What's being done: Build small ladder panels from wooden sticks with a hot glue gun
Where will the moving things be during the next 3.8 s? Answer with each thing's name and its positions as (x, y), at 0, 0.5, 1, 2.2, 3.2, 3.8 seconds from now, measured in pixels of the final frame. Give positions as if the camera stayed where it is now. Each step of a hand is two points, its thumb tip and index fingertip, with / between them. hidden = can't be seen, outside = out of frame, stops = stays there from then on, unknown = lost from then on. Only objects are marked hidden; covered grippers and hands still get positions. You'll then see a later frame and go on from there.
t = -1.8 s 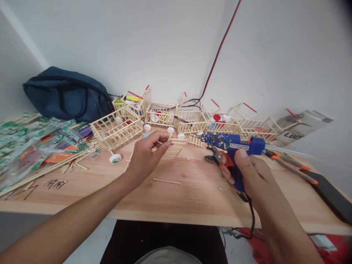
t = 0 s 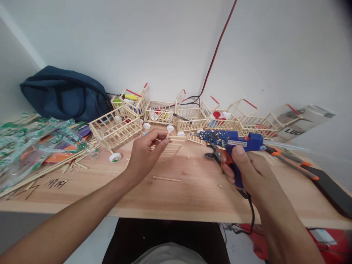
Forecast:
blue hot glue gun: (234, 145) (234, 146) (243, 142) (218, 144) stops
right hand: (230, 146)/(227, 169) (230, 146)/(227, 168) (242, 144)/(222, 158) (214, 146)/(211, 168) stops

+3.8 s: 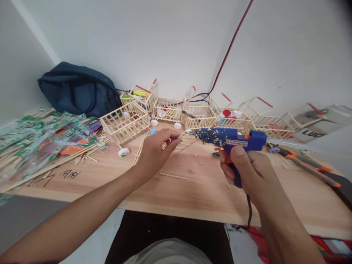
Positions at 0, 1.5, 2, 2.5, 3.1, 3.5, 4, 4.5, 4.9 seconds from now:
wooden stick ladder panel: (181, 144) (180, 145) (178, 141) (178, 141) (179, 139) (178, 139) (179, 140) (175, 138) (175, 139)
blue hot glue gun: (233, 142) (267, 124) (273, 163) (273, 175) (286, 181) (300, 183) (296, 181) (299, 183) (299, 183)
thin wooden stick: (174, 176) (174, 176) (174, 176) (174, 176) (174, 176) (174, 176) (174, 176) (173, 176) (187, 167)
left hand: (179, 140)/(182, 140) (178, 138)/(179, 137) (175, 134)/(175, 131) (175, 133)/(173, 130) (173, 131)/(171, 128) (173, 131)/(172, 128) (174, 131)/(172, 128) (171, 129)/(170, 126) (171, 129)/(170, 128)
right hand: (228, 146)/(223, 168) (234, 143)/(234, 131) (277, 170)/(271, 161) (279, 184)/(277, 171) (294, 191)/(293, 181) (306, 192)/(303, 182) (307, 192)/(300, 178) (181, 179)/(177, 178) (192, 168)/(190, 171)

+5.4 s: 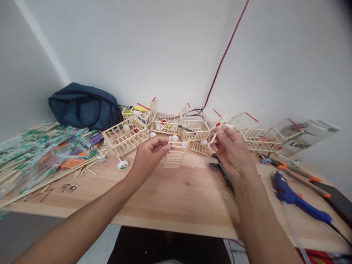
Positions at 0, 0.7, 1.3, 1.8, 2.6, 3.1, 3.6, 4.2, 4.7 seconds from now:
wooden stick ladder panel: (175, 155) (177, 155) (179, 158) (179, 160) (181, 161) stops
thin wooden stick: (218, 129) (209, 134) (206, 132) (200, 138) (191, 143) stops
left hand: (172, 146)/(172, 144) (173, 147)/(173, 145) (177, 150)/(176, 149) (176, 150)/(176, 147) (179, 152)/(178, 150) stops
right hand: (216, 130)/(217, 134) (219, 135)/(213, 134) (214, 138)/(212, 133) (211, 139)/(210, 145) (204, 143)/(205, 149) stops

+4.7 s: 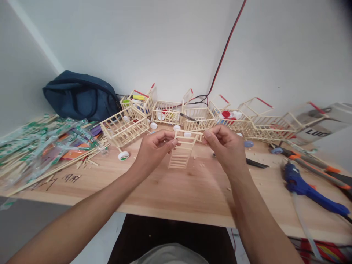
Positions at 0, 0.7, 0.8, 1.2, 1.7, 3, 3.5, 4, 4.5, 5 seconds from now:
left hand: (179, 142)/(178, 141) (178, 141)/(175, 132) (177, 142)/(173, 125) (178, 142)/(179, 129) (178, 142)/(179, 129) (177, 142)/(177, 129) (177, 142)/(177, 129) (176, 142)/(177, 129) stops
right hand: (205, 132)/(207, 140) (204, 133)/(207, 140) (205, 133)/(206, 140) (204, 133)/(207, 141) (205, 132)/(207, 141) (202, 134)/(197, 133) (202, 135)/(195, 133) stops

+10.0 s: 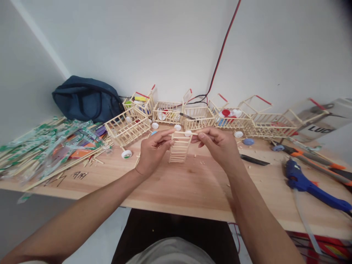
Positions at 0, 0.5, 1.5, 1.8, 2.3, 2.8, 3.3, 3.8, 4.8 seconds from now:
right hand: (198, 133)/(194, 137) (198, 134)/(195, 138) (199, 134)/(195, 138) (198, 134)/(195, 137) (198, 134)/(194, 137) (198, 133)/(194, 136) (211, 127)/(195, 132) (198, 132)/(195, 140) (199, 133)/(195, 142)

